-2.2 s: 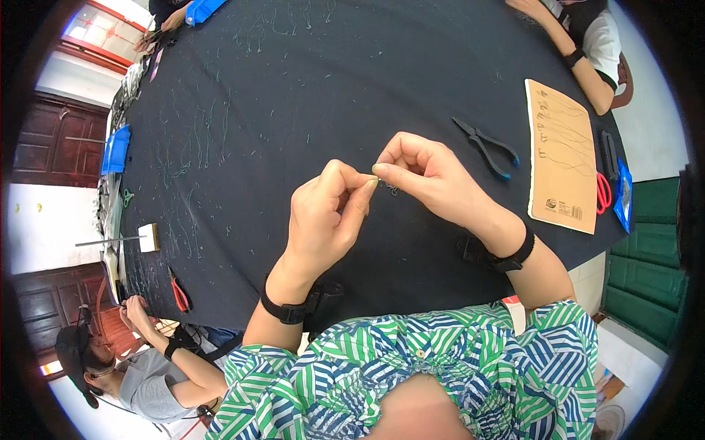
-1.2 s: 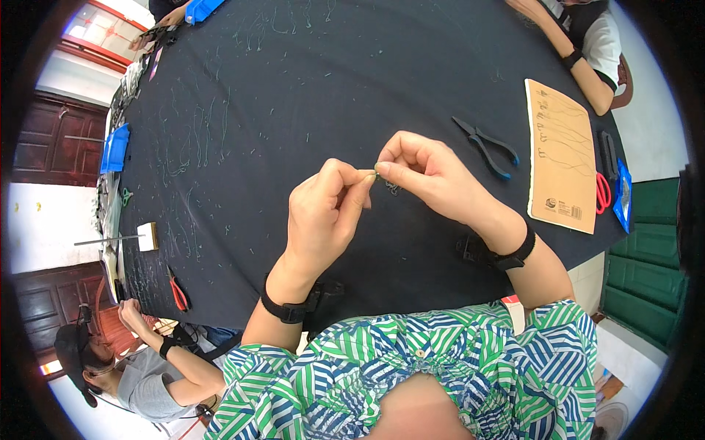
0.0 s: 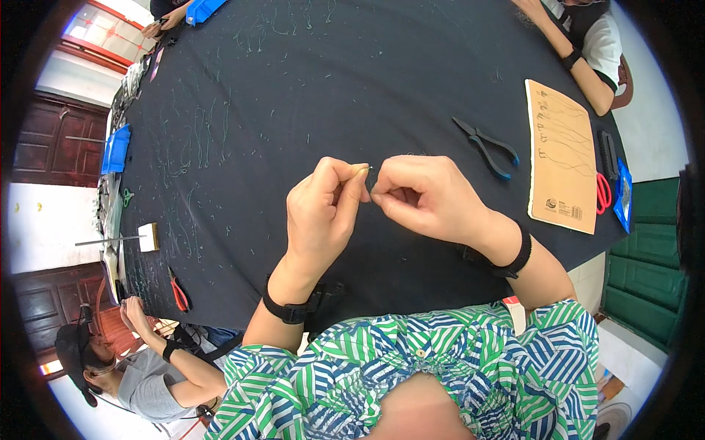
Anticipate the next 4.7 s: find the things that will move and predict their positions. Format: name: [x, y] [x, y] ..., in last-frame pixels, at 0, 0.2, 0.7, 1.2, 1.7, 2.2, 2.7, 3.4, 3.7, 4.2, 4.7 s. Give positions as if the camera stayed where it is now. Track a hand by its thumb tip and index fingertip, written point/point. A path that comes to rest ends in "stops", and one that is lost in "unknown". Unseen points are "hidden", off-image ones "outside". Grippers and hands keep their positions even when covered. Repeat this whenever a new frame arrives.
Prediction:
black pliers with blue-tipped handles: [481, 143] [481, 143] [481, 143] [481, 143] [481, 143] [481, 143] [481, 143] [481, 143] [481, 143] [479, 140] [399, 156]
green fishing line with tied hook: [370, 169] [373, 173] [377, 173] [373, 171] [369, 168] [383, 176] [357, 164] [345, 158] [348, 158] [318, 152] [339, 154]
left hand: [361, 173]/[361, 176] [368, 176]/[362, 182] [370, 179]/[362, 186] [369, 177]/[363, 184] [361, 171]/[357, 176] [376, 185]/[367, 189] [349, 167]/[348, 167] [330, 154]/[334, 156] [335, 155]/[338, 156] [307, 153]/[311, 154] [334, 157]/[333, 159]
right hand: [385, 198]/[395, 198] [389, 187]/[393, 185] [382, 173]/[390, 178] [388, 176]/[388, 171] [383, 195]/[393, 195] [387, 164]/[387, 162] [373, 207]/[373, 209] [380, 241]/[380, 241] [379, 240]/[370, 231] [489, 162]/[501, 151] [429, 185]/[443, 167]

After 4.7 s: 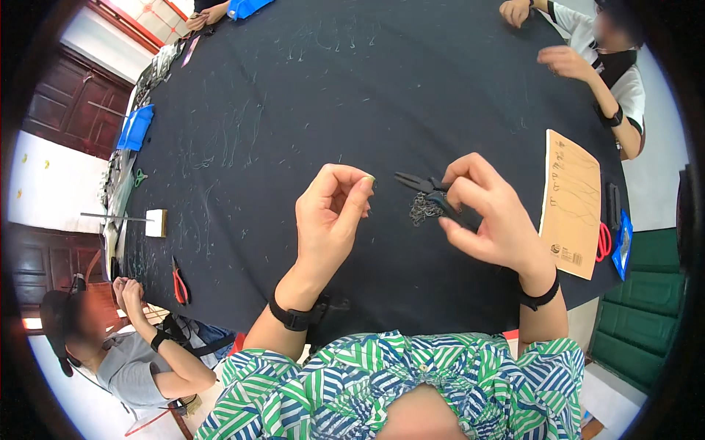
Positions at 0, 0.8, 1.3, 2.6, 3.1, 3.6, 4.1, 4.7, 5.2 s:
black pliers with blue-tipped handles: [434, 191] [432, 197] [535, 134] [505, 184] stops
green fishing line with tied hook: [373, 179] [380, 179] [414, 133] [408, 202] [414, 209] [414, 206] [423, 167] [438, 133] [469, 156]
left hand: [369, 181]/[367, 183] [372, 185]/[367, 185] [338, 165]/[337, 168] [397, 211]/[397, 201] [403, 213]/[405, 205] [401, 210]/[403, 208] [387, 191]/[383, 195] [402, 164]/[404, 167] [424, 172]/[427, 177]
right hand: [452, 220]/[467, 206] [442, 218]/[456, 205] [534, 151]/[547, 153] [419, 225]/[410, 203] [423, 218]/[423, 220] [425, 218]/[430, 215] [462, 144]/[471, 145] [483, 105]/[486, 114] [490, 122]/[488, 131]

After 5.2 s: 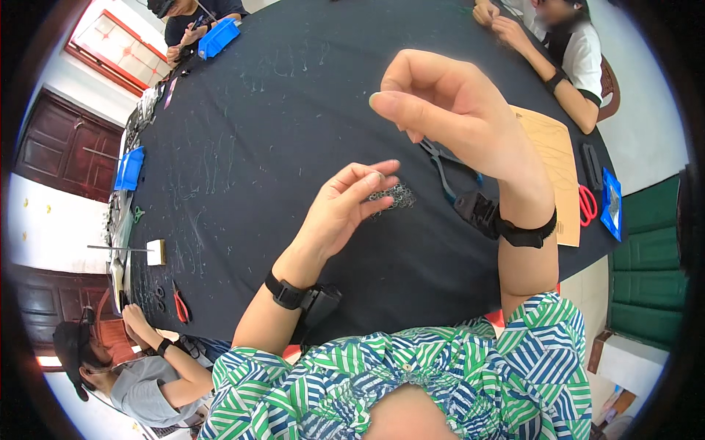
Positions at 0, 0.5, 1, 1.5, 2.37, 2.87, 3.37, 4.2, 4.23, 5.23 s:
green fishing line with tied hook: [373, 141] [384, 151] [382, 158] [338, 172] [339, 177] [339, 175] [338, 172] [335, 178] [335, 178] [308, 219]
left hand: [371, 169]/[376, 174] [370, 175]/[375, 177] [352, 172]/[357, 174] [323, 174]/[328, 172] [325, 178]/[330, 177] [328, 179]/[334, 176] [327, 176]/[333, 172] [328, 176]/[332, 182] [328, 176]/[333, 183] [261, 249]/[258, 249]
right hand: [379, 105]/[393, 115] [390, 91]/[398, 99] [412, 77]/[420, 67] [353, 182]/[352, 169] [350, 181]/[356, 174] [350, 180]/[357, 176] [345, 173]/[351, 175] [348, 179]/[351, 173] [348, 179]/[352, 174] [368, 187]/[375, 188]

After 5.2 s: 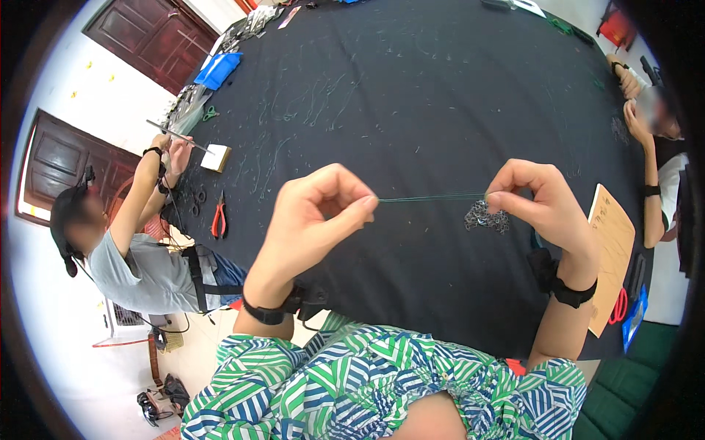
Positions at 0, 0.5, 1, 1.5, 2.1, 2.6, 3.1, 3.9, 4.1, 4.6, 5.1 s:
green fishing line with tied hook: [431, 198] [278, 177] [218, 160] [224, 179] [279, 129] [274, 136] [273, 138] hidden hidden hidden hidden
left hand: [371, 204]/[366, 202] [257, 174]/[254, 176] [211, 136]/[210, 140] [214, 171]/[212, 175] [277, 130]/[279, 118] [270, 131]/[271, 122] [268, 131]/[268, 127] [433, 305]/[430, 299] [425, 341]/[420, 338] [407, 365]/[405, 361] [412, 352]/[400, 351]
right hand: [492, 197]/[495, 200] [471, 224]/[476, 220] [477, 217]/[480, 214] [484, 215]/[486, 210] [490, 215]/[494, 206] [492, 212]/[498, 205] [495, 211]/[500, 201] [546, 190]/[553, 201] [569, 181]/[576, 204] [581, 181]/[581, 191] [568, 175]/[562, 169]

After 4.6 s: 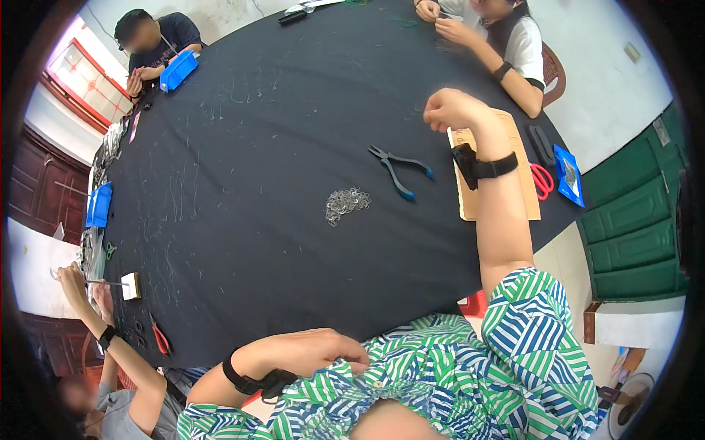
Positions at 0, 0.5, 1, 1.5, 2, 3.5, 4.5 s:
length of green fishing line: hidden hidden hidden hidden [384, 90] [387, 103] [393, 123]
left hand: [363, 369]/[365, 366] [362, 355]/[356, 360] [328, 365]/[347, 353] [335, 378]/[343, 371] [336, 366]/[331, 357] [371, 262]/[371, 269] [361, 242]/[368, 250]
right hand: [425, 113]/[433, 120] [414, 117]/[406, 115] [406, 117]/[409, 114] [404, 117]/[407, 111] [405, 119]/[406, 113] [421, 114]/[425, 118] [409, 114]/[413, 117]

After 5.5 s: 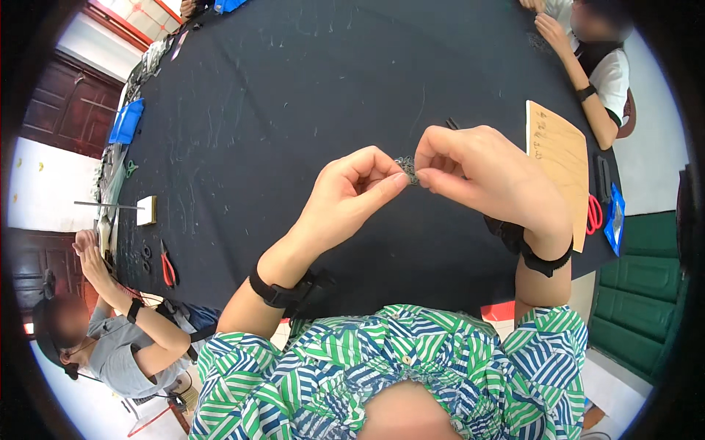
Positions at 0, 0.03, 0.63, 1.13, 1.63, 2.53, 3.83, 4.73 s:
length of green fishing line: [413, 177] [411, 175] [355, 182] [391, 171] [397, 171] hidden [391, 171] [391, 171]
small metal fishing hook: hidden hidden hidden hidden hidden hidden [424, 164] [407, 160]
left hand: [400, 182]/[398, 184] [397, 180]/[396, 182] [297, 189]/[291, 188] [378, 171]/[391, 172] [387, 175]/[388, 176] unknown
right hand: [428, 177]/[434, 169] [426, 174]/[432, 165] [427, 174]/[433, 168] [412, 172]/[419, 168] [413, 169]/[418, 163] [435, 156]/[433, 152] [433, 160]/[432, 158] [418, 161]/[414, 159]

